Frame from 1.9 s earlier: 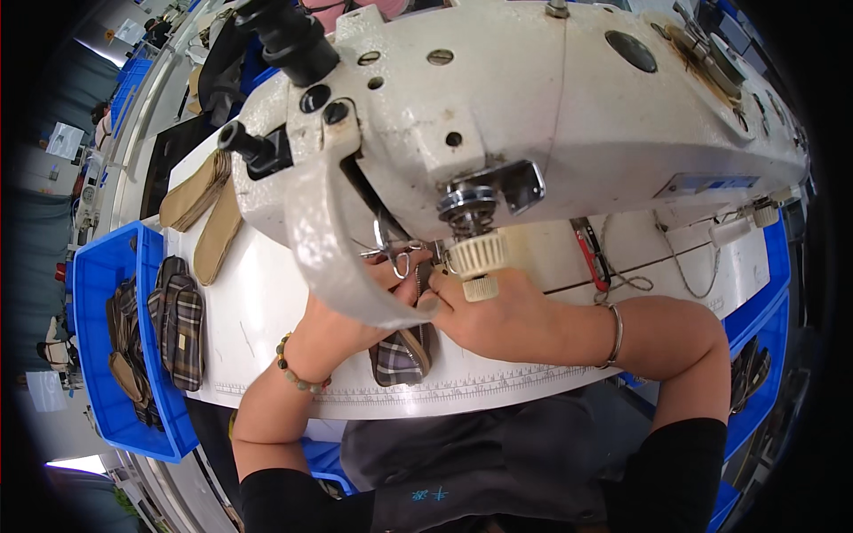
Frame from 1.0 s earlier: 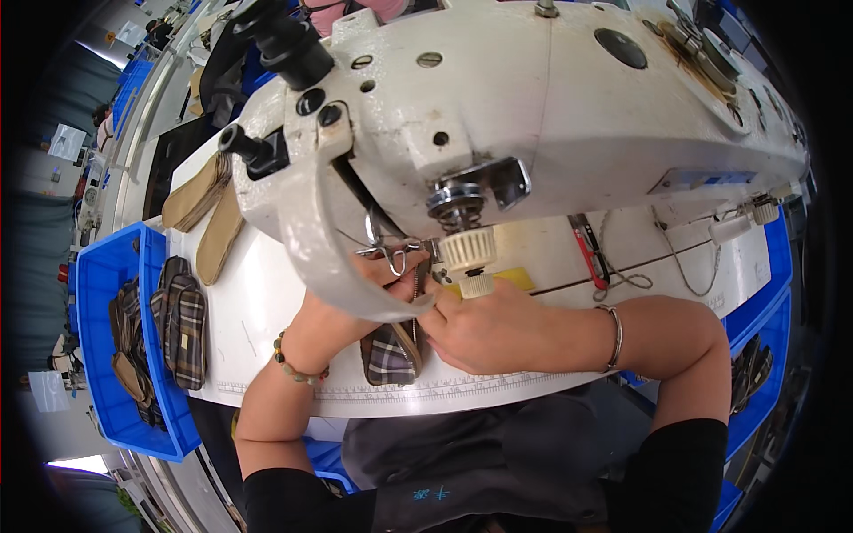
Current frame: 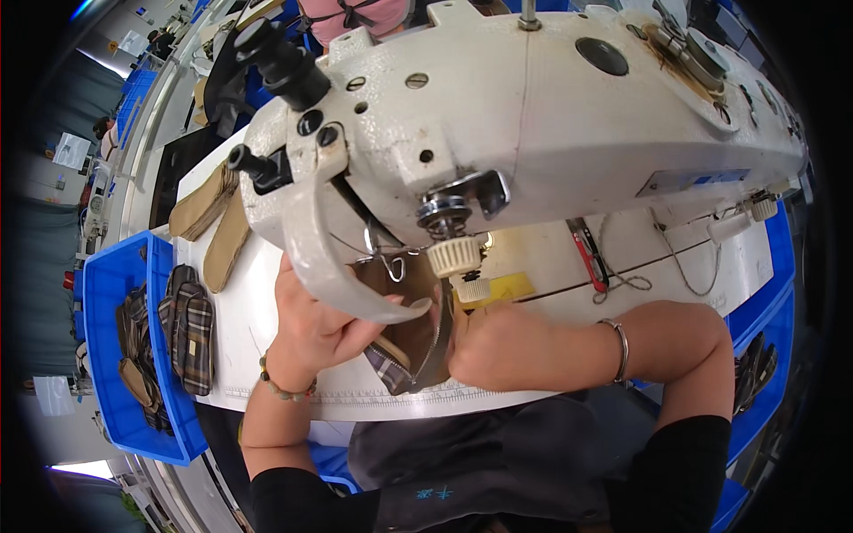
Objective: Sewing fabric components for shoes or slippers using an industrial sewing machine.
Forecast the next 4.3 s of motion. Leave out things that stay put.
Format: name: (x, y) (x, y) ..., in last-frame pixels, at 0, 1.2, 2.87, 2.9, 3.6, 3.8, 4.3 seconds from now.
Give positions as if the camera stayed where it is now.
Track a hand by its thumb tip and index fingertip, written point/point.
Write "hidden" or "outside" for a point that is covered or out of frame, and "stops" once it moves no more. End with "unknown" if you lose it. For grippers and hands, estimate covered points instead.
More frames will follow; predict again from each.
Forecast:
plaid zippered pouch with tan lining: (411, 333) (413, 288) (410, 277) (409, 278) (432, 266) (423, 308) hidden
left hand: (394, 304)/(369, 314) (425, 338)/(445, 317) (424, 330)/(432, 316) (424, 329)/(433, 316) (430, 300)/(437, 287) (425, 280)/(427, 267) (402, 275)/(412, 265)
right hand: (469, 348)/(464, 323) (467, 375)/(461, 348) (465, 364)/(460, 339) (465, 364)/(459, 340) (463, 336)/(464, 321) (461, 318)/(466, 313) (457, 321)/(467, 320)

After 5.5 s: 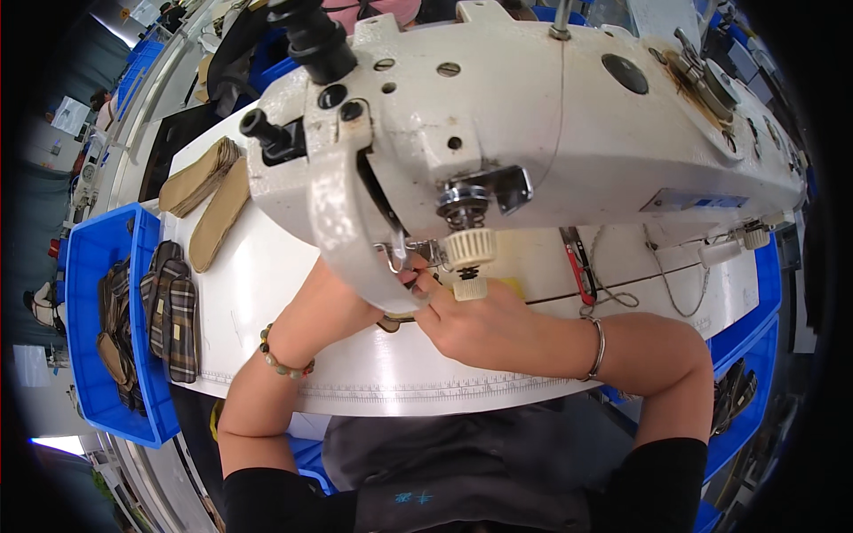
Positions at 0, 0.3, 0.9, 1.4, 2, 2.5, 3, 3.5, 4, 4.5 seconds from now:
plaid zippered pouch with tan lining: (407, 277) (409, 275) hidden hidden (410, 270) (304, 215) (309, 234) (309, 231) (298, 227) (306, 240)
left hand: (408, 280)/(411, 270) (407, 270)/(400, 261) (393, 288)/(391, 258) (388, 275)/(382, 268) (387, 287)/(400, 260) (395, 283)/(406, 259) (401, 280)/(406, 258) (391, 280)/(408, 256) (378, 278)/(392, 260) (391, 278)/(404, 266)
right hand: (440, 322)/(446, 318) (439, 307)/(437, 298) (455, 281)/(460, 277) (457, 286)/(465, 274) (445, 286)/(434, 271) (451, 283)/(437, 270) (440, 276)/(443, 267) (448, 287)/(446, 279) (449, 289)/(446, 279) (454, 303)/(460, 298)

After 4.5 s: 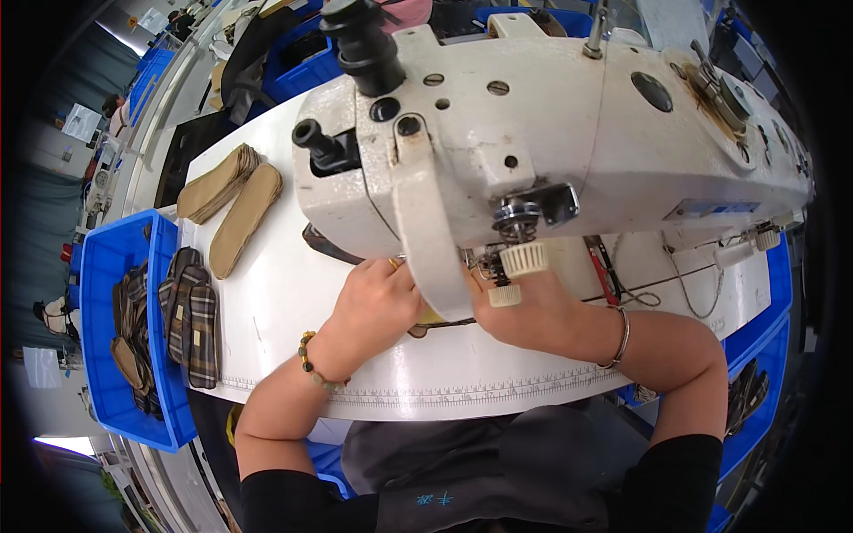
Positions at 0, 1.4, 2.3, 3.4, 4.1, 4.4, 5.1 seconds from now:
plaid zippered pouch with tan lining: (331, 247) hidden (335, 289) (747, 393) hidden hidden hidden
plaid zippered pouch with label: (196, 325) (196, 325) (196, 325) (196, 325) (196, 325) (196, 325) (186, 299)
tan oval fabric panel: (245, 217) (245, 217) (245, 217) (245, 217) (259, 201) (300, 224) (364, 306)
left hand: (417, 284)/(429, 271) (423, 281)/(423, 273) (393, 322)/(401, 313) (266, 273)/(261, 260) (261, 205)/(257, 205) (302, 234)/(294, 235) (212, 314)/(188, 305)
right hand: (478, 308)/(484, 303) (473, 309)/(476, 302) (470, 305)/(477, 306) (755, 386)/(763, 382) (461, 353)/(451, 348) (456, 353)/(442, 345) (447, 360)/(433, 314)

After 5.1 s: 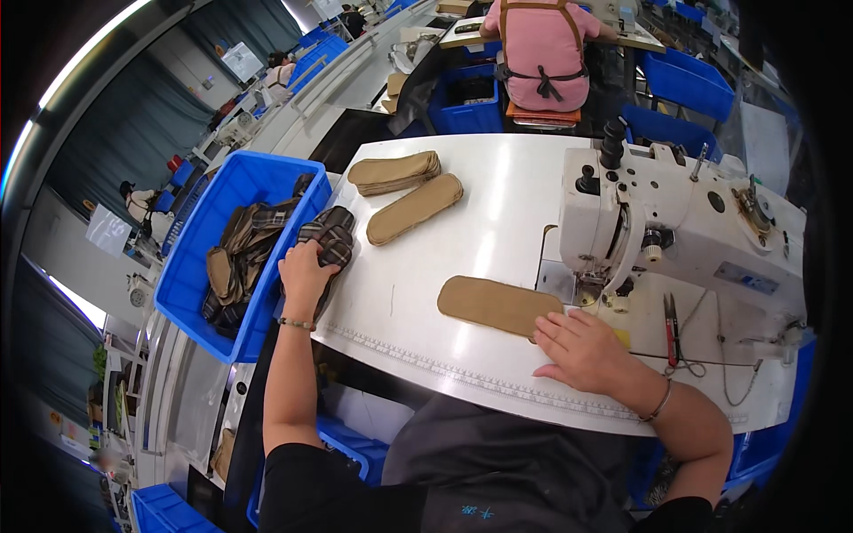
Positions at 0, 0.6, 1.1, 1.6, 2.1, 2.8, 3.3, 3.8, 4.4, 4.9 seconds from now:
plaid zippered pouch with label: (329, 244) (473, 324) (537, 402) (541, 394) (527, 394) (515, 406) (519, 403) (510, 407) (516, 317) (517, 301)
left hand: (337, 269)/(318, 252) (417, 299)/(431, 274) (469, 384)/(501, 403) (516, 349)/(511, 362) (518, 386)/(523, 381) (517, 427)/(522, 413) (516, 435)/(522, 422) (496, 392)/(499, 395) (549, 307)/(549, 299) (560, 293)/(556, 284)
right hand: (538, 375)/(542, 334) (527, 399)/(524, 360) (544, 378)/(535, 364) (530, 404)/(531, 398) (532, 402)/(535, 402) (528, 412)/(540, 424) (533, 418)/(542, 419) (519, 414)/(534, 424) (538, 359)/(552, 336) (558, 359)/(561, 341)

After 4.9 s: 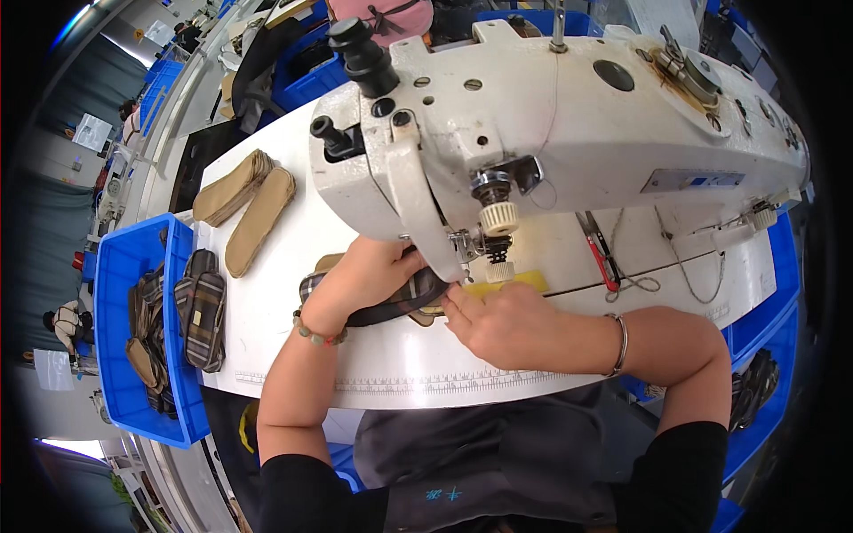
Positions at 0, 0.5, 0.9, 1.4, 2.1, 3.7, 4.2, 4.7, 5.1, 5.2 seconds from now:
plaid zippered pouch with label: (380, 296) (388, 306) (382, 304) (379, 305) (378, 304) (389, 274) (387, 271) (357, 278) stops
tan oval fabric panel: (331, 264) (331, 264) (331, 264) (331, 264) (331, 264) (336, 248) (336, 245) stops
left hand: (440, 255)/(434, 244) (445, 259)/(442, 252) (442, 273)/(439, 259) (443, 271)/(438, 254) (439, 273)/(435, 255) (446, 222)/(448, 188) (440, 227)/(440, 194) (439, 271)/(443, 251) (440, 263)/(442, 245) (439, 263)/(441, 243)
right hand: (469, 326)/(465, 305) (464, 302)/(460, 293) (465, 316)/(458, 300) (470, 323)/(459, 305) (473, 329)/(459, 307) (478, 273)/(460, 259) (479, 277)/(458, 261) (463, 267)/(472, 266) (493, 296)/(473, 278) (491, 296)/(469, 276)

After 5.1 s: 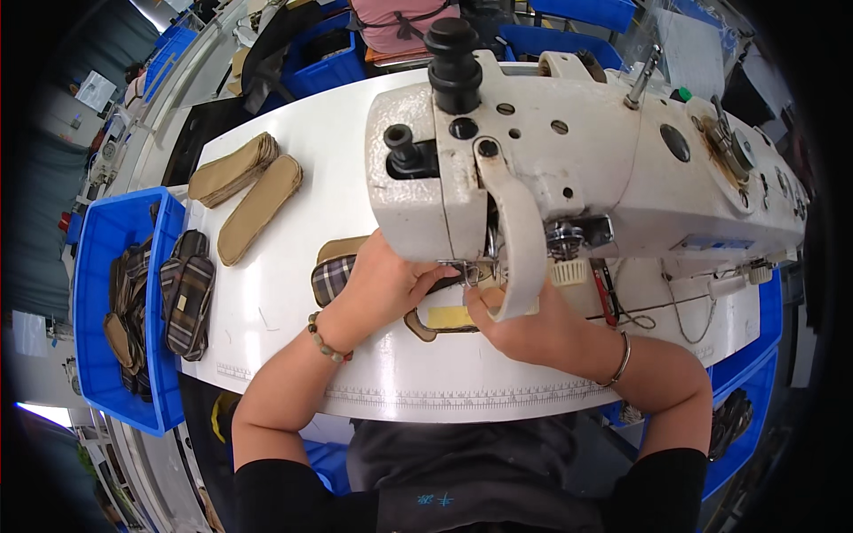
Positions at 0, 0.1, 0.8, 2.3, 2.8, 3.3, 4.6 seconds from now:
plaid zippered pouch with label: (357, 280) (358, 278) (353, 282) (395, 333) (394, 332) (415, 340) (426, 344)
tan oval fabric panel: (343, 248) (343, 247) (341, 249) hidden hidden (371, 352) hidden
left hand: (446, 277)/(450, 259) (445, 277)/(449, 257) (447, 268)/(450, 251) (437, 261)/(436, 236) (446, 257)/(435, 243) (434, 258)/(430, 236) (400, 278)/(420, 257)
right hand: (492, 315)/(475, 295) (490, 314)/(472, 293) (472, 296)/(470, 287) (479, 314)/(459, 287) (474, 308)/(458, 281) (471, 317)/(475, 311) (475, 377)/(483, 362)

